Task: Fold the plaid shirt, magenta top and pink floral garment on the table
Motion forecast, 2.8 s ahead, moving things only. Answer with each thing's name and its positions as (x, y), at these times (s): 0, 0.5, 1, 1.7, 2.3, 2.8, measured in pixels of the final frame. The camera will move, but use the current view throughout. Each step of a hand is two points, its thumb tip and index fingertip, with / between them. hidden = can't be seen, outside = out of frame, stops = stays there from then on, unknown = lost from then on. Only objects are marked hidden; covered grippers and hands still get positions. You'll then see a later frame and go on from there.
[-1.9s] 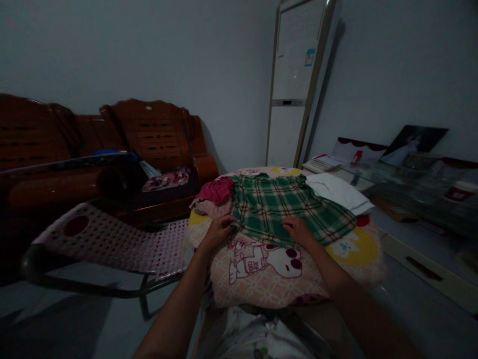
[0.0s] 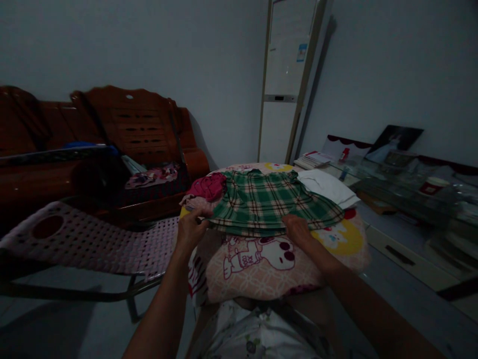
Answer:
left hand: (206, 222)/(211, 215) (206, 235)/(212, 229) (206, 235)/(210, 231) (205, 235)/(209, 231) (203, 244)/(208, 239) (203, 243)/(208, 239)
right hand: (289, 225)/(283, 225) (305, 226)/(300, 221) (288, 232)/(283, 233) (290, 235)/(284, 235) (299, 239)/(292, 241) (295, 239)/(294, 241)

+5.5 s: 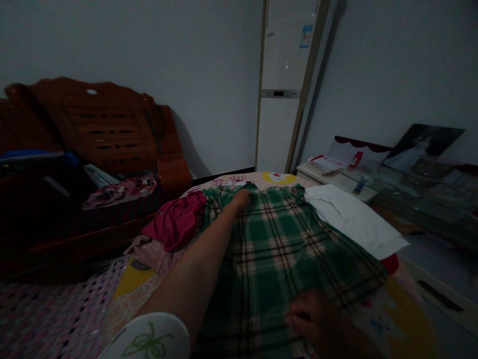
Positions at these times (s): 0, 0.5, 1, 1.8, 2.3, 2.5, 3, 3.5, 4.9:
left hand: (246, 198)/(252, 197) (252, 196)/(253, 192) (267, 203)/(264, 196) (246, 208)/(246, 201) (253, 227)/(250, 211) (251, 226)/(250, 212) (255, 229)/(252, 216) (256, 230)/(252, 216) (203, 202)/(210, 202)
right hand: (287, 322)/(307, 331) (288, 328)/(307, 333) (288, 325)/(306, 330) (286, 321)/(308, 327) (273, 250)/(266, 246) (260, 235)/(257, 225) (273, 212)/(272, 207) (264, 214)/(265, 206) (269, 222)/(269, 214)

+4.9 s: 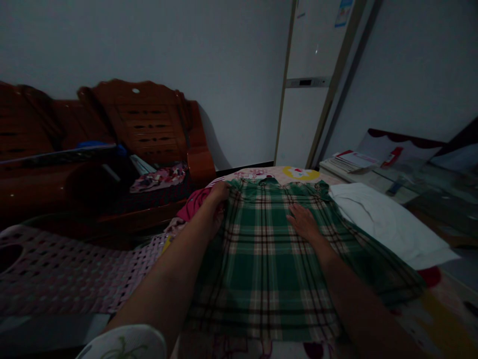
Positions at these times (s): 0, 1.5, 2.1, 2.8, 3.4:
left hand: (227, 192)/(233, 192) (198, 248)/(198, 252) (208, 257)/(204, 258) (204, 254)/(201, 258) (203, 255)/(201, 258)
right hand: (288, 216)/(288, 208) (271, 256)/(265, 242) (295, 253)/(287, 247) (325, 322)/(323, 323) (327, 320)/(326, 329)

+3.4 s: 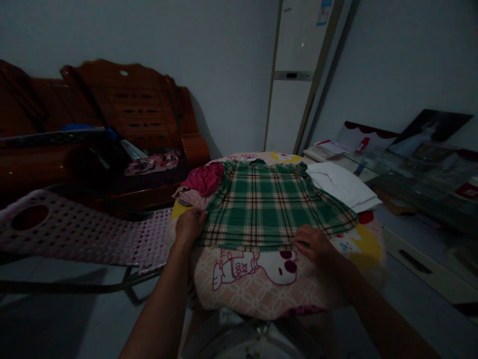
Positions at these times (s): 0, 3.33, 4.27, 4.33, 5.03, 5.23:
green plaid shirt: (269, 200) (283, 201) (282, 205) stops
left hand: (205, 213)/(203, 217) (260, 168)/(265, 166) (245, 182)/(247, 178) (245, 183)/(247, 178) stops
right hand: (294, 241)/(294, 248) (260, 238)/(252, 230) (262, 203)/(257, 206) (259, 196)/(254, 197) (243, 169)/(243, 173) (258, 158)/(256, 157)

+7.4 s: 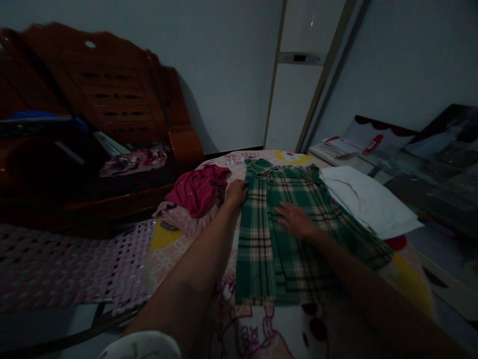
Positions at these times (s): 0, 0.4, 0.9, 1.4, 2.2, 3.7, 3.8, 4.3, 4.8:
left hand: (245, 191)/(249, 184) (262, 189)/(266, 186) unknown
right hand: (278, 222)/(273, 212) (277, 258)/(295, 268) (276, 280)/(291, 287) (280, 289)/(294, 290) (284, 280)/(291, 275) (365, 222)/(364, 224) (369, 218)/(370, 223) (371, 222)/(366, 224) (379, 225)/(373, 226)

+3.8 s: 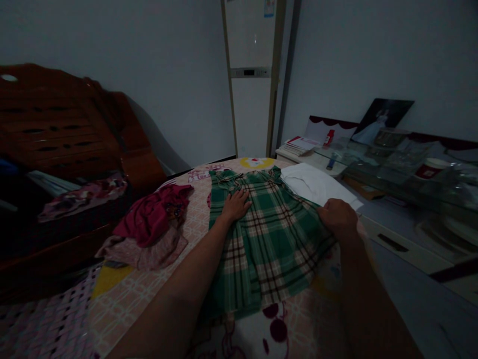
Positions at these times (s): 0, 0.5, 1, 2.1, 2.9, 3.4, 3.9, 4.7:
green plaid shirt: (259, 224) (260, 223) (257, 223) (260, 222) (250, 225) (249, 225) (247, 224) (246, 228)
left hand: (250, 203)/(249, 193) (274, 190)/(279, 185) (278, 186)/(282, 183) (285, 167)/(287, 166) (248, 184)/(246, 183) (241, 188)/(244, 181) (257, 237)/(261, 237) (275, 260)/(271, 257)
right hand: (321, 208)/(324, 212) (324, 211)/(323, 213) (331, 212)/(328, 214) (331, 206)/(330, 209) (261, 246)/(256, 238) (257, 234)/(253, 233) (293, 212)/(292, 215) (314, 256)/(308, 251)

